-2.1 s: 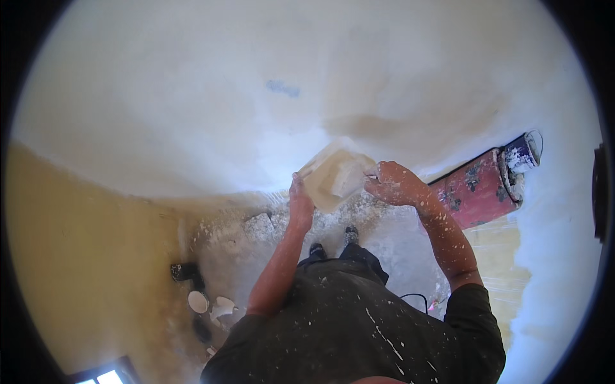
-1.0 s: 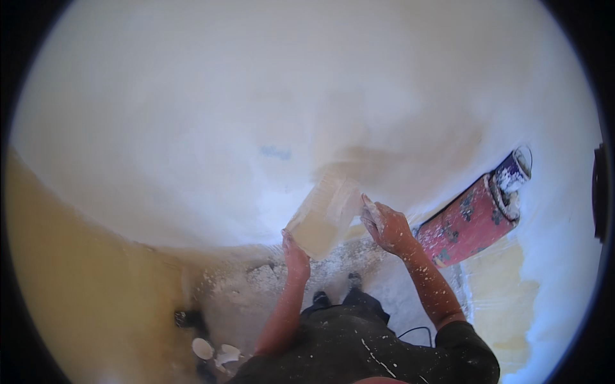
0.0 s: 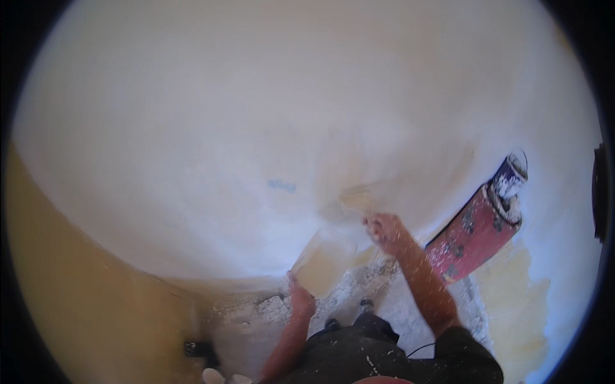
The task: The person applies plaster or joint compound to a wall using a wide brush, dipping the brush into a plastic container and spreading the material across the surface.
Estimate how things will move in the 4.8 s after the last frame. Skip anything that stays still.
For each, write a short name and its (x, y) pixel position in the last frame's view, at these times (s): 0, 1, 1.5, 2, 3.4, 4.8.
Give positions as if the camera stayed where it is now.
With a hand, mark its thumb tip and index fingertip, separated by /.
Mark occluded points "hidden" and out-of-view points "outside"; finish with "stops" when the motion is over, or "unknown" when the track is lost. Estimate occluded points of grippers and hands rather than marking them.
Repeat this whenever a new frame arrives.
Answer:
wide paint brush: (362, 206) (359, 194) (363, 185) (362, 134) (361, 109) (377, 122)
left hand: (290, 273)/(301, 266) (287, 276)/(298, 269) (291, 277)/(303, 270) (287, 279)/(299, 271) (287, 277)/(299, 269) (280, 281)/(293, 271)
right hand: (368, 221)/(365, 225) (368, 215)/(364, 214) (374, 194)/(370, 197) (374, 163)/(368, 156) (378, 146)/(368, 136) (394, 157)/(383, 147)

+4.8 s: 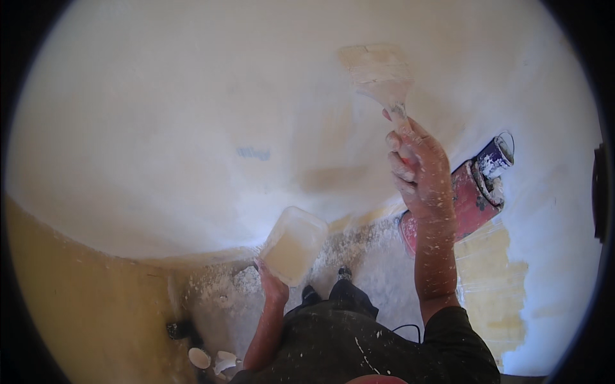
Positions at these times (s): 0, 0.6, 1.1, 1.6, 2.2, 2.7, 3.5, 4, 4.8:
wide paint brush: (385, 84) (344, 202) (333, 183) (350, 93) (322, 218) (337, 115) (340, 208) (338, 187) (340, 140)
left hand: (257, 261)/(270, 248) (258, 269)/(268, 258) (259, 262)/(270, 251) (259, 268)/(268, 257) (252, 273)/(264, 261) (251, 273)/(262, 261) (256, 263)/(267, 253) (262, 261)/(272, 250) (264, 261)/(274, 251)
right hand: (407, 130)/(388, 115) (347, 221)/(344, 224) (340, 192)/(340, 201) (368, 134)/(351, 126) (325, 229)/(322, 234) (357, 151)/(337, 145) (343, 223)/(343, 224) (346, 193)/(344, 197) (343, 170)/(332, 165)

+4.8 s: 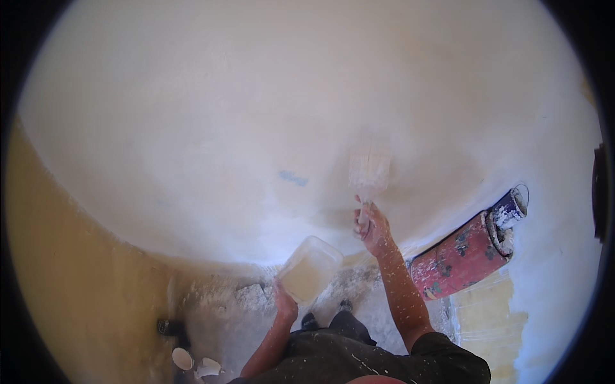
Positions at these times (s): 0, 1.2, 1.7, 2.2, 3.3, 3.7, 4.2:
wide paint brush: (368, 178) (376, 181) (371, 214) (376, 164) (365, 164) (362, 164) (367, 171)
right hand: (367, 205)/(358, 200) (366, 205)/(377, 197) (366, 238)/(368, 233) (371, 183)/(365, 194) (365, 188)/(352, 197) (363, 185)/(356, 195) (369, 192)/(365, 199)

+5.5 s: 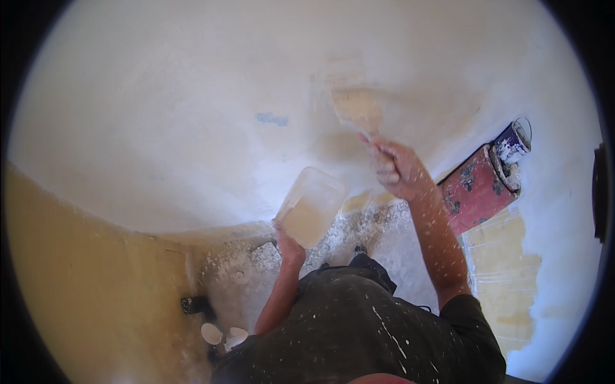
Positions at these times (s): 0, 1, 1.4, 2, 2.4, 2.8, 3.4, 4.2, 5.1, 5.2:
wide paint brush: (363, 116) (345, 60) (335, 149) (321, 113) (353, 42) (359, 154) (347, 183) (337, 71) (346, 162) (350, 139)
rectangular plastic container: (310, 207) (292, 215) (299, 218) (285, 215) (274, 219) (288, 218) (296, 215) (282, 224) (296, 256) (295, 254)
left hand: (274, 224)/(288, 213) (260, 231)/(270, 219) (266, 232)/(278, 221) (253, 233)/(265, 222) (244, 240)/(255, 227) (256, 238)/(262, 230) (262, 232)/(274, 221) (250, 248)/(259, 235) (268, 285)/(275, 267) (268, 283)/(275, 265)
right hand: (378, 143)/(363, 144) (363, 82)/(347, 85) (338, 170)/(331, 169) (318, 126)/(319, 128) (373, 81)/(355, 74) (363, 174)/(356, 172) (344, 186)/(344, 191) (348, 101)/(331, 105) (345, 167)/(347, 172) (353, 147)/(354, 151)

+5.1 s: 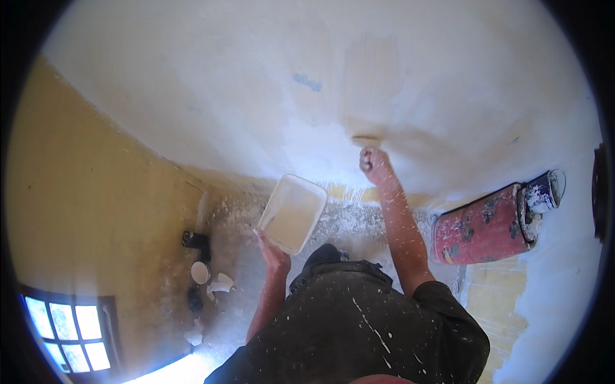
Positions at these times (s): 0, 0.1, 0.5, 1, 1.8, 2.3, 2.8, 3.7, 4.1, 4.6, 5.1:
wide paint brush: (367, 144) (373, 120) (384, 53) (329, 160) (252, 101) (263, 183) (303, 184) (315, 106) (320, 130) (261, 10) (317, 126)
rectangular plastic container: (292, 214) (292, 212) (288, 207) (256, 192) (230, 186) (264, 184) (303, 182) (297, 168) (287, 185) (285, 185) (283, 198)
left hand: (257, 231)/(270, 219) (257, 229)/(271, 217) (252, 228)/(263, 217) (224, 208)/(238, 198) (204, 193)/(210, 187) (229, 182)/(246, 181) (268, 187)/(280, 185) (261, 174)/(276, 170) (254, 191)/(268, 186) (252, 192)/(267, 187) (252, 205)/(264, 199)
right hand: (365, 149)/(365, 154) (374, 129)/(373, 133) (382, 89)/(372, 85) (330, 167)/(328, 168) (248, 138)/(259, 131) (277, 191)/(288, 183) (313, 196)/(323, 190) (314, 134)/(321, 131) (318, 141)/(317, 143) (273, 17)/(263, 20) (317, 149)/(317, 147)

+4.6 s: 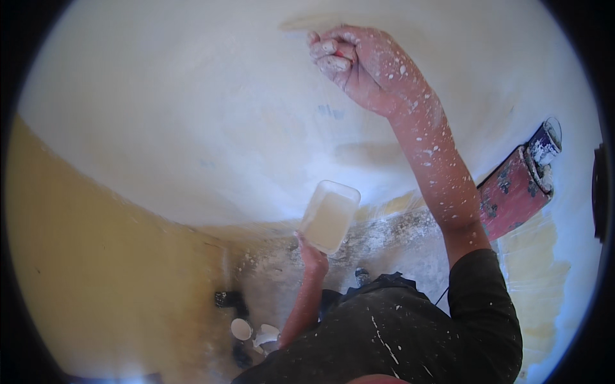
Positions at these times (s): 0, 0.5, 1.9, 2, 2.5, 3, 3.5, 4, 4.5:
wide paint brush: (315, 29) (347, 150) (373, 169) (377, 187) (399, 55) (390, 174) (415, 101) (408, 121) (389, 156)
rectangular plastic container: (329, 217) (327, 231) (330, 235) (331, 235) (332, 234) (330, 235) (335, 231) stops
left hand: (297, 233)/(309, 224) (298, 246)/(307, 237) (300, 251)/(309, 242) (301, 251)/(309, 242) (303, 250)/(310, 242) (300, 250)/(311, 242) (305, 246)/(313, 239) (305, 248)/(315, 239) (308, 249)/(319, 240)
right hand: (330, 36)/(318, 41) (354, 173)/(351, 171) (378, 184)/(374, 185) (380, 193)/(377, 195) (421, 92)/(405, 85) (396, 192)/(393, 191) (432, 118)/(422, 118) (412, 150)/(403, 150) (392, 159)/(392, 164)

